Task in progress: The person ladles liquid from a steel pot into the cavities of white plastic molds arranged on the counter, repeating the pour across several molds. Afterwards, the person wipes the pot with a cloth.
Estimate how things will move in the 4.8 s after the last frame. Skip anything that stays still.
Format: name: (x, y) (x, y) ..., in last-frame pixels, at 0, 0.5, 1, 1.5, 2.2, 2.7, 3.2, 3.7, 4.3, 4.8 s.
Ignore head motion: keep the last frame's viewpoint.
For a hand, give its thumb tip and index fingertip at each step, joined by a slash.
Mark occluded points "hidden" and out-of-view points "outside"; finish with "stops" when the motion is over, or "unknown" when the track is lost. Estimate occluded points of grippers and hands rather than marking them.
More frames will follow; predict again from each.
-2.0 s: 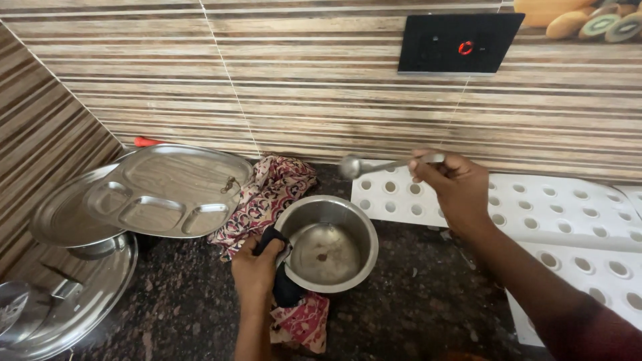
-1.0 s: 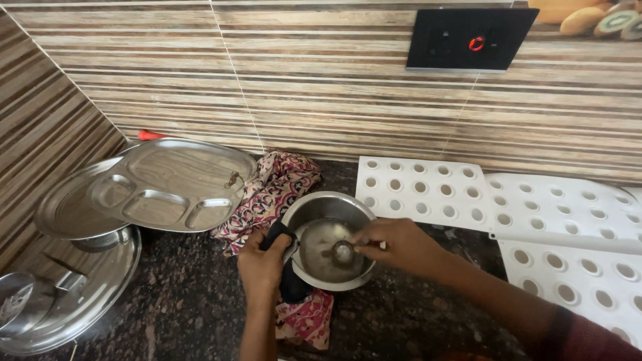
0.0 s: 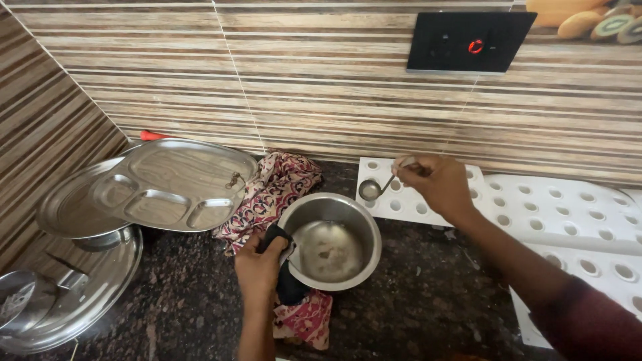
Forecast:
small steel ladle: (382, 187) (383, 188) (382, 195) (380, 200) (375, 202) (347, 249) (371, 222) (419, 195) (415, 194) (409, 197)
right hand: (398, 173)/(405, 173) (389, 192)/(389, 183) (389, 212)/(389, 203) (395, 251)/(384, 233) (405, 224)/(410, 213) (364, 270)/(358, 257) (390, 211)/(389, 201) (438, 182)/(439, 176) (423, 203)/(422, 188) (411, 224)/(410, 215)

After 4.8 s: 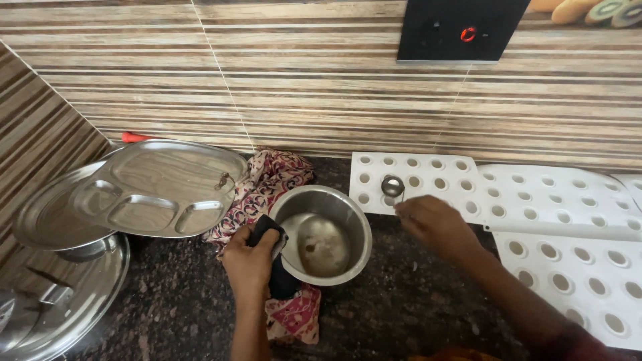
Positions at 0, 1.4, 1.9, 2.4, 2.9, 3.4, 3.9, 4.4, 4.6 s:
round steel pot with flat rim: (320, 236) (325, 237) (324, 236) (315, 232) (315, 234) (315, 234) (319, 234) (353, 246) (364, 245)
small steel ladle: (399, 191) (343, 238) (345, 222) (377, 186) (373, 189) (374, 195) (367, 199) (363, 247) (373, 252)
pink floral cloth with black edge: (288, 293) (294, 292) (292, 293) (284, 289) (284, 290) (284, 291) (288, 293) (315, 299) (326, 298)
left hand: (273, 231)/(266, 227) (284, 229)/(272, 224) (282, 228)/(274, 225) (269, 228)/(259, 223) (267, 228)/(257, 223) (267, 229)/(258, 224) (273, 230)/(262, 223) (320, 229)/(308, 215) (331, 229)/(320, 229)
right hand: (402, 217)/(401, 208) (362, 268)/(353, 252) (368, 225)/(365, 219) (391, 188)/(388, 177) (382, 207)/(380, 198) (385, 246)/(378, 234) (400, 214)/(397, 205) (381, 269)/(373, 256) (389, 274)/(381, 259)

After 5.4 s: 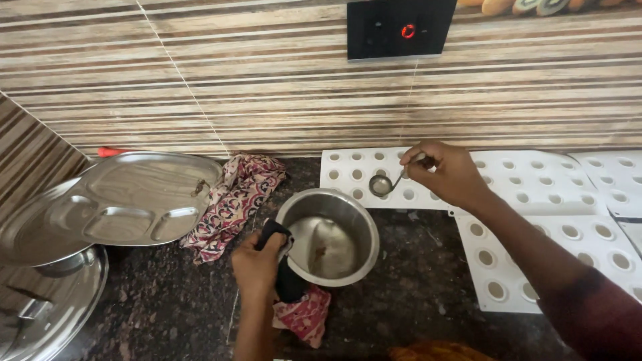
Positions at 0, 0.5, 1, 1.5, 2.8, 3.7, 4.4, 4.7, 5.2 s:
round steel pot with flat rim: (327, 238) (323, 239) (324, 239) (323, 239) (349, 238) (343, 235) (346, 236) (345, 234) (353, 238)
small steel ladle: (393, 183) (394, 184) (389, 191) (391, 198) (364, 238) (421, 182) (414, 186) (416, 191) (381, 228)
pink floral cloth with black edge: (296, 294) (291, 296) (292, 296) (291, 295) (307, 287) stops
left hand: (279, 235)/(277, 235) (275, 237)/(274, 234) (276, 236)/(272, 233) (275, 233)/(274, 234) (309, 223)/(305, 219) (298, 227)/(298, 225) (298, 228)/(299, 227) (298, 226)/(298, 226) (309, 226)/(307, 219)
right hand: (407, 169)/(404, 162) (401, 187)/(400, 179) (395, 218)/(391, 209) (403, 259)/(388, 241) (387, 233)/(383, 225) (428, 181)/(427, 172) (420, 211)/(416, 202) (420, 242)/(410, 227) (410, 246)/(406, 238)

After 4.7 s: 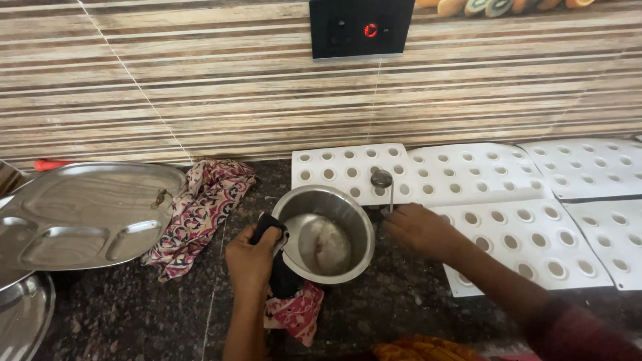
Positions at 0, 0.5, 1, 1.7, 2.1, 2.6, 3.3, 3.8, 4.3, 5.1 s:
round steel pot with flat rim: (323, 234) (331, 237) (341, 244) (352, 228) (341, 235) (337, 234) (335, 232) (334, 232) (337, 231) (343, 234)
small steel ladle: (389, 187) (359, 225) (347, 249) (405, 185) (420, 175) (416, 172) (410, 174) (411, 184) (378, 200) (365, 229)
pink floral cloth with black edge: (289, 291) (294, 290) (299, 293) (319, 282) (308, 290) (303, 292) (301, 292) (300, 292) (302, 291) (307, 292)
left hand: (275, 229)/(275, 229) (287, 227)/(284, 221) (303, 229)/(297, 217) (311, 220)/(309, 218) (295, 230)/(294, 227) (289, 233)/(289, 231) (288, 236)/(288, 232) (289, 236)/(288, 233) (293, 233)/(291, 234) (301, 230)/(299, 227)
right hand: (396, 236)/(386, 222) (387, 240)/(383, 232) (370, 278)/(362, 267) (427, 168)/(425, 164) (431, 162)/(431, 158) (420, 172)/(421, 164) (414, 208)/(410, 198) (409, 240)/(398, 228) (403, 216)/(402, 208) (383, 237)/(373, 228)

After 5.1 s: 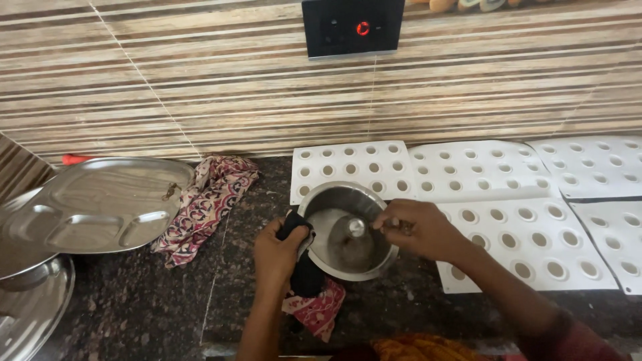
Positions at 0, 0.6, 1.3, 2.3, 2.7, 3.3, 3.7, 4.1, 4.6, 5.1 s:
round steel pot with flat rim: (347, 232) (347, 230) (347, 229) (351, 232) (344, 239) (242, 275) (97, 346) outside stops
small steel ladle: (369, 227) (417, 174) (413, 188) (375, 244) (361, 253) (266, 269) (139, 333) (113, 345) outside (78, 346)
pink floral cloth with black edge: (310, 288) (310, 289) (310, 288) (309, 299) (323, 298) (242, 336) outside outside stops
left hand: (305, 227)/(303, 224) (302, 227)/(301, 226) (303, 227)/(302, 228) (263, 252)/(261, 261) (300, 245)/(290, 255) (186, 302)/(187, 319) outside outside outside unknown
right hand: (387, 235)/(377, 226) (426, 196)/(423, 185) (416, 239)/(406, 230) (393, 235)/(392, 228) (385, 241)/(386, 231) (277, 256)/(282, 254) (129, 329)/(130, 319) (112, 335)/(110, 330) outside outside

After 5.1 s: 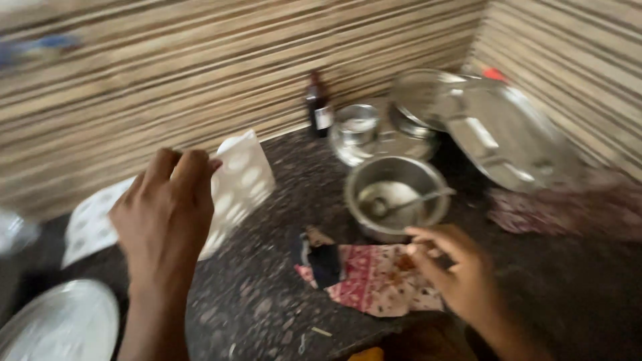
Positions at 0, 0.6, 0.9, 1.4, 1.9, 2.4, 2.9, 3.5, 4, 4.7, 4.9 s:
small steel ladle: (403, 205) (403, 205) (403, 205) (403, 205) (403, 205) (403, 205) (399, 206) (425, 187) (434, 203) (438, 208) (491, 166)
pink floral cloth with black edge: (361, 275) (361, 275) (361, 275) (361, 275) (361, 275) (344, 264) (346, 190) (356, 197) (352, 194) (360, 195) (361, 197)
white mold with round cavities: (231, 193) outside outside outside outside stops
left hand: (215, 160)/(204, 171) outside outside/(631, 276) (612, 295)/(600, 286) (573, 267)/(560, 258) (322, 270)/(326, 251) (338, 199)/(347, 181) (368, 195)/(340, 178) (368, 193)/(333, 185) (369, 190)/(357, 188) (374, 192)/(361, 196)
right hand: (419, 247)/(420, 226) outside outside outside outside (442, 181)/(450, 158) (429, 175)/(425, 167) (457, 196)/(447, 190) (486, 250)/(479, 241) (487, 258)/(480, 247) (543, 228)/(543, 228)

